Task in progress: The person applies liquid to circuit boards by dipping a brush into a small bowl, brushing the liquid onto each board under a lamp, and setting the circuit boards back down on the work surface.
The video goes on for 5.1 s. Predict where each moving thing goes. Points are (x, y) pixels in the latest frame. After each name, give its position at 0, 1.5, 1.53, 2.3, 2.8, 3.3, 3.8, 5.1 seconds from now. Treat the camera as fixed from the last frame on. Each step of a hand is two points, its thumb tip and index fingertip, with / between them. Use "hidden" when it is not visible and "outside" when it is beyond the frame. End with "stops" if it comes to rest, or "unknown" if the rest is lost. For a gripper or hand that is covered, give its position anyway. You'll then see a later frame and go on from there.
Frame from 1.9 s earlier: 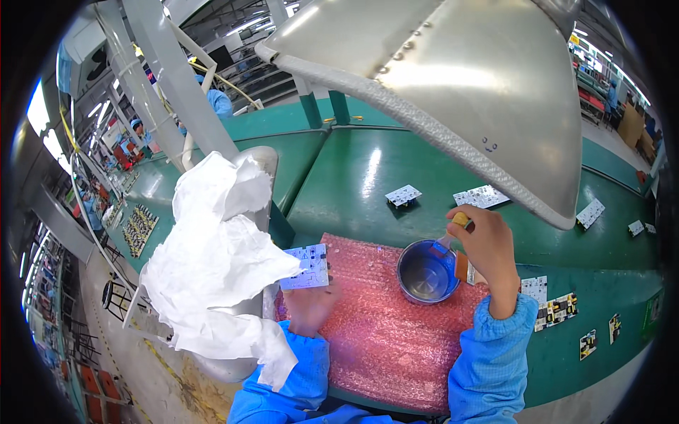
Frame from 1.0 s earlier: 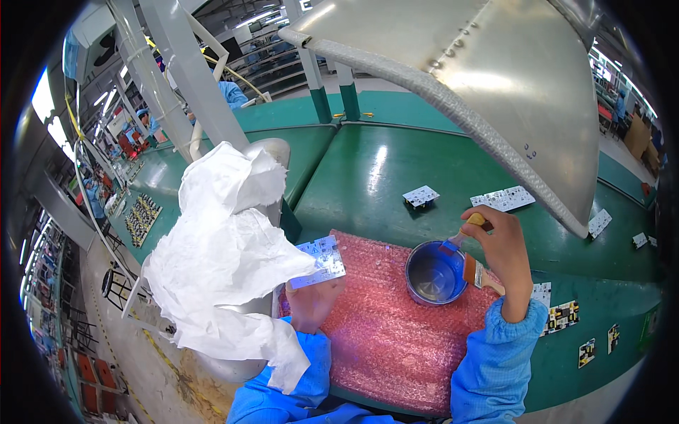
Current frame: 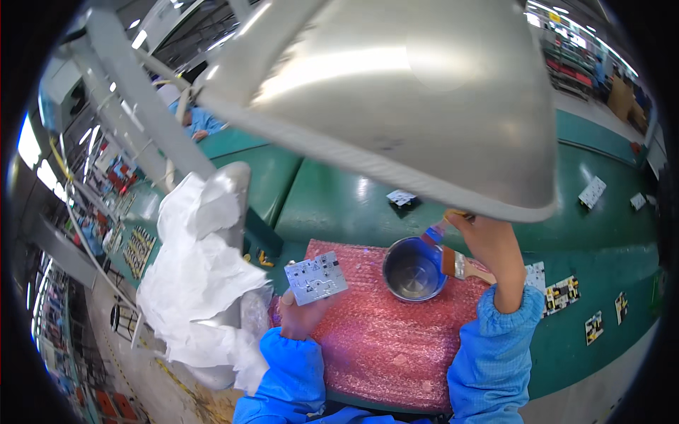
yellow-handled brush: (445, 225) (615, 265) (618, 272) (607, 377) (599, 300) (430, 192) (374, 192) hidden
small white circuit board: (316, 278) (402, 215) stops
long white circuit board: (559, 296) (559, 296) (559, 296) (555, 299) (509, 247) (366, 206) (358, 209) (344, 202)
left hand: (293, 282)/(307, 261) (511, 324)/(535, 317) (514, 315)/(539, 310) (527, 305)/(561, 303) (493, 252)/(503, 226) (319, 219)/(368, 190) (307, 215)/(364, 192) (295, 207)/(350, 186)
right hand: (456, 216)/(459, 201) (618, 273)/(621, 260) (623, 284)/(626, 272) (608, 390)/(612, 382) (613, 312)/(613, 300) (485, 185)/(482, 169) (420, 185)/(422, 172) unknown

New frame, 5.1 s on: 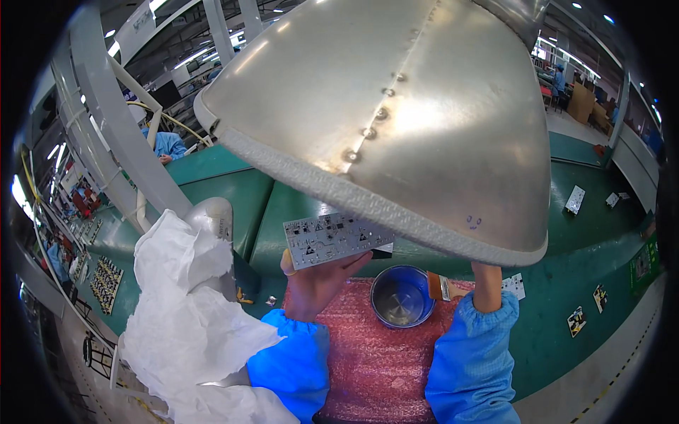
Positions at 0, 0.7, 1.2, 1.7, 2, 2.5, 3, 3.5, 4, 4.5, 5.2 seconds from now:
yellow-handled brush: hidden (378, 229) (367, 233) (367, 234) (367, 235) (367, 236) (356, 247) (351, 253) hidden hidden (580, 262)
long white circuit board: (335, 237) (336, 236) (326, 235) (317, 233) (318, 231) (327, 234) (334, 235) (331, 249) hidden hidden (383, 227)

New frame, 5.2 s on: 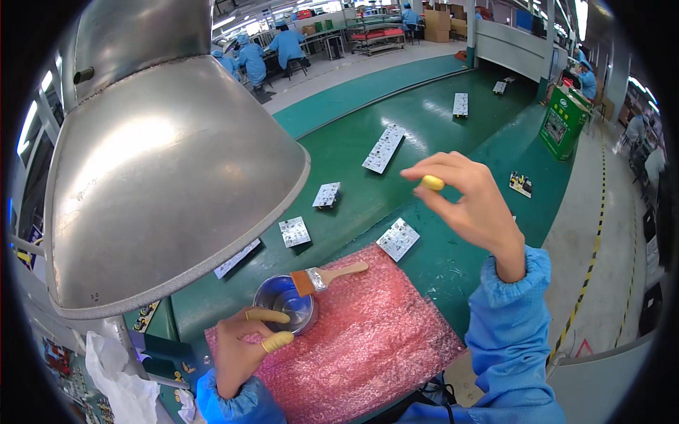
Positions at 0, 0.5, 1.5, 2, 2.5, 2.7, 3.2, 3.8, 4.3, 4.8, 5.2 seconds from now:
yellow-handled brush: (432, 183) (464, 215) (365, 243) (309, 267) (277, 237) (244, 261) (254, 273) (264, 284) (256, 280) (234, 273) (219, 268)
small white circuit board: (398, 240) (398, 240) (349, 275) (299, 300) (231, 274) (207, 274) hidden hidden (189, 289) (195, 286) (214, 281)
left hand: (291, 339)/(276, 340) (331, 364)/(314, 357) (319, 340)/(284, 291) (312, 333)/(260, 287) (229, 294)/(209, 262) (195, 292)/(191, 267) (164, 298)/(173, 275) (170, 295)/(180, 272) (167, 294)/(179, 272) (173, 291)/(195, 267) (186, 299)/(208, 266)
right hand: (427, 191)/(415, 177) (427, 223)/(424, 215) (376, 298)/(338, 240) (325, 324)/(275, 265) (283, 261)/(259, 237) (253, 277)/(243, 266) (244, 279)/(256, 275) (260, 273)/(259, 263) (270, 255)/(269, 248) (283, 245)/(279, 228) (283, 227)/(283, 201)

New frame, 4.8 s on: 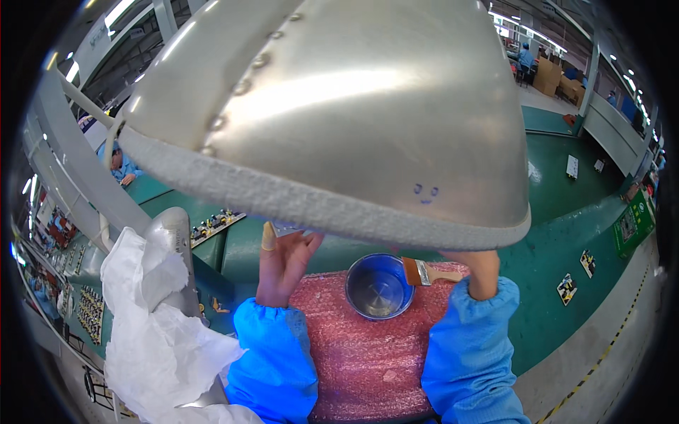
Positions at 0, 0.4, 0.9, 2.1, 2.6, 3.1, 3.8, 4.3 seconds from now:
yellow-handled brush: (350, 234) (330, 221) (339, 224) hidden hidden hidden hidden hidden
small white circuit board: (287, 228) (321, 233) (324, 235) (319, 235) hidden hidden hidden hidden
left hand: (265, 224)/(295, 208) (287, 241)/(320, 214) (292, 246)/(322, 220) (297, 246)/(317, 229) (301, 240)/(310, 217) (309, 237)/(316, 216) (314, 241)/(316, 222) (320, 258)/(320, 238)
right hand: (426, 228)/(427, 209) (428, 210)/(430, 185) (417, 218)/(423, 195) unknown

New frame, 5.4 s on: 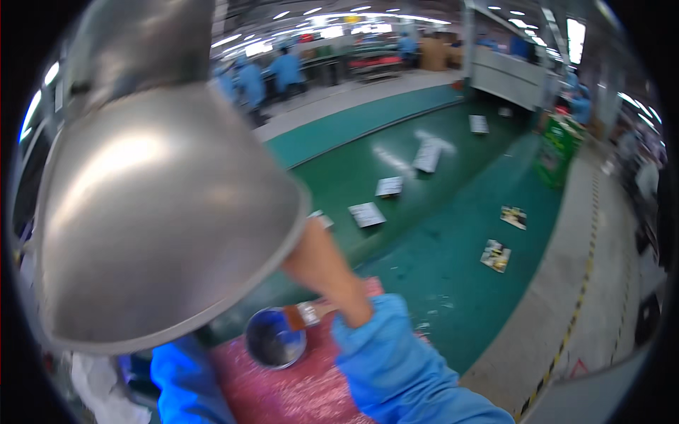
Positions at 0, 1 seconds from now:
left hand: (180, 297)/(168, 299) (196, 325)/(183, 323)
right hand: (271, 238)/(267, 226) (252, 255)/(245, 236)

